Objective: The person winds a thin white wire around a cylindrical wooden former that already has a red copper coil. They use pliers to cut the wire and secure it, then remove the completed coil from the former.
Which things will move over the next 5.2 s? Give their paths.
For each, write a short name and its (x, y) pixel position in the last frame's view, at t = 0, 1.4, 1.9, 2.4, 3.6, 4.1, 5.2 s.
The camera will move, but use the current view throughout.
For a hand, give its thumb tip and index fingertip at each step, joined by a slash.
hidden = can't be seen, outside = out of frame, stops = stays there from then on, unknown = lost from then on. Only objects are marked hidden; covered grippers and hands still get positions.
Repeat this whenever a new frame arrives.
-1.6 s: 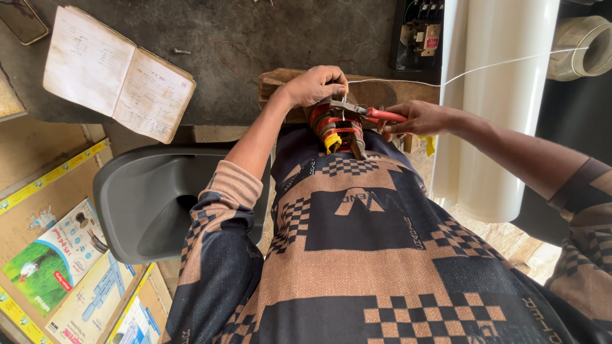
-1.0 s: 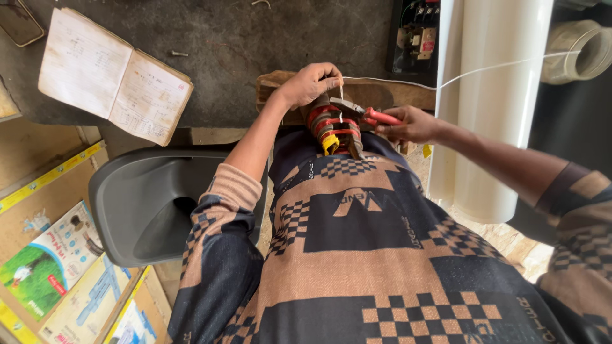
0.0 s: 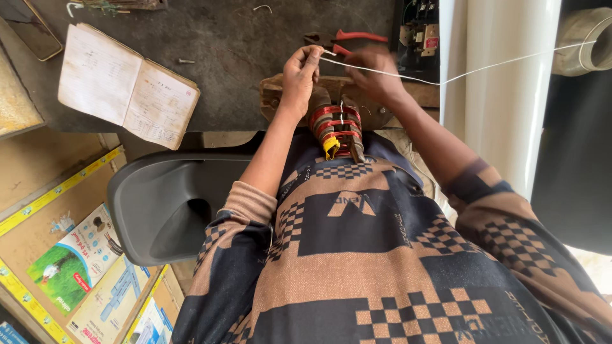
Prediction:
long thin white wire: (447, 81) (460, 62) (462, 56) (455, 62) (444, 70) (437, 69) (454, 82)
short white wire offcut: (326, 51) (340, 63) (314, 58) (287, 53) stops
left hand: (319, 50)/(325, 54) (332, 60)/(337, 65) (315, 30)/(311, 31) (336, 112)/(338, 105) (334, 142)/(327, 120) (334, 139)/(331, 129) (330, 133)/(328, 122)
right hand: (349, 74)/(348, 58) (345, 80)/(366, 55) (351, 73)/(351, 72) (356, 104)/(352, 104) (338, 126)/(333, 123) (337, 122)/(346, 123) (338, 125)/(339, 129)

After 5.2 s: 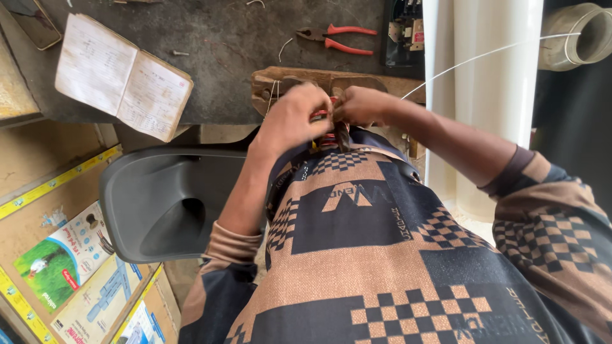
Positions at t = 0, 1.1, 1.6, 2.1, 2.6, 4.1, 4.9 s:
long thin white wire: (449, 69) (448, 58) (445, 56) (451, 78) (456, 84) (452, 86) (451, 76)
left hand: (327, 122)/(324, 111) (328, 127)/(335, 118) (333, 120)/(330, 115) (330, 112)/(340, 101) (334, 116)/(333, 107) (332, 102)/(327, 105) (336, 117)/(341, 108)
right hand: (334, 117)/(336, 121) (336, 119)/(348, 114) (336, 114)/(334, 106) (334, 122)/(332, 117) (340, 110)/(347, 104) (338, 109)/(334, 105) (334, 117)/(337, 110)

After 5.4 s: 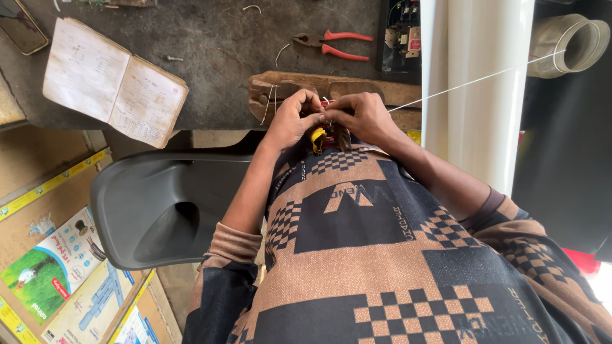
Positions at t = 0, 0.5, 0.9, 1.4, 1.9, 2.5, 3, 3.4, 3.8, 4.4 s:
long thin white wire: (445, 92) (447, 96) (447, 98) (446, 95) (448, 101) (449, 94) (447, 82) (446, 68) (450, 77) (450, 77)
left hand: (326, 116)/(319, 108) (335, 111)/(330, 108) (335, 125)/(330, 118) (322, 107)/(317, 107) (335, 113)/(335, 116) (337, 104)/(336, 107) (335, 107)/(333, 110) (327, 116)/(319, 106) (328, 121)/(317, 113) (325, 110)/(327, 109)
right hand: (329, 116)/(329, 107) (336, 109)/(334, 115) (335, 113)/(334, 118) (333, 129)/(344, 134) (335, 120)/(336, 130) (328, 121)/(336, 118) (336, 115)/(337, 112) (339, 135)/(331, 119) (335, 124)/(331, 109) (335, 124)/(340, 116)

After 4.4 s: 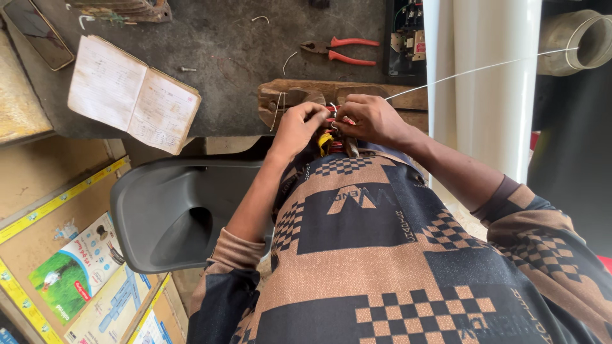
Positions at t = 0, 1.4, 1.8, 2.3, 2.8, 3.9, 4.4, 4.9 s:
red-handled pliers: (337, 51) (337, 51) (326, 49) (362, 30) (392, 127) (363, 120) (353, 116) (354, 116)
long thin white wire: (451, 76) (443, 69) (443, 69) (441, 63) (444, 64) (441, 74) (439, 61) (440, 58)
left hand: (326, 113)/(328, 112) (223, 151)/(228, 155) (241, 193)/(242, 194) (315, 129)/(338, 111) (311, 124)/(347, 123) (326, 113)/(331, 111) (331, 110)/(338, 105) (328, 103)/(334, 101)
right hand: (335, 127)/(340, 119) (348, 77)/(353, 67) (337, 62)/(335, 42) (365, 59)/(370, 49) (403, 157)/(390, 146) (388, 138)/(374, 124) (377, 133)/(366, 120) (375, 131)/(363, 120)

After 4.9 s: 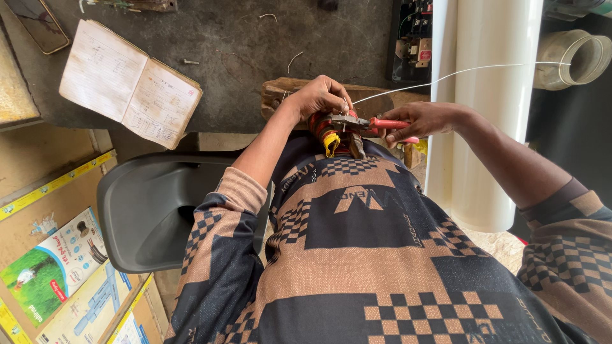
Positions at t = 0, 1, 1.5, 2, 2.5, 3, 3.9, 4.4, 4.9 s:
red-handled pliers: (371, 124) (370, 123) (370, 126) (370, 129) (366, 125) (369, 121) (369, 121) (380, 113) (409, 148)
long thin white wire: (451, 75) (447, 67) (446, 70) (442, 74) (449, 71) (450, 71) (448, 71) (454, 74) (486, 74)
left hand: (344, 109)/(350, 107) (346, 108)/(352, 106) (344, 109)/(351, 106) (346, 111)/(351, 109) (348, 107)/(354, 103) (350, 106)/(353, 103) (350, 107)/(354, 102) (347, 87)/(349, 84) (363, 91)/(357, 77)
right hand: (388, 140)/(375, 128) (390, 153)/(396, 139) (387, 156)/(397, 144) (385, 161)/(398, 152) (381, 151)/(393, 142) (389, 139)/(387, 133) (387, 136)/(382, 130) (392, 132)/(389, 123) (406, 167)/(404, 161)

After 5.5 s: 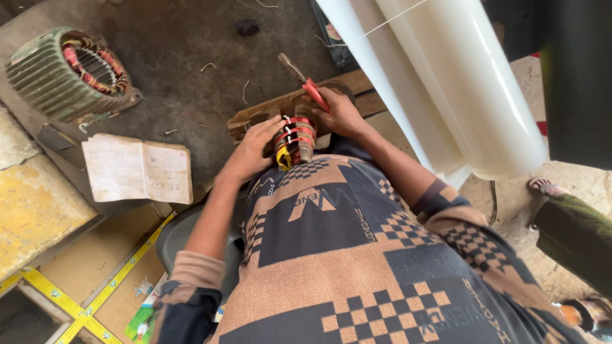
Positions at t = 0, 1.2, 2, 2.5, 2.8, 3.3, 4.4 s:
red-handled pliers: (308, 86) (342, 93) (355, 137) (350, 129) (346, 127) (346, 126) (348, 112)
left hand: (272, 157)/(281, 124) (300, 115)/(302, 103) (322, 108)/(324, 101) (326, 108)/(327, 100) (326, 108)/(327, 100) (328, 110)/(327, 102) (327, 114)/(327, 105)
right hand: (311, 113)/(311, 93) (343, 120)/(352, 109) (353, 156)/(353, 147) (351, 141)/(351, 134) (346, 136)/(346, 132) (344, 138)/(345, 134) (349, 128)/(356, 120)

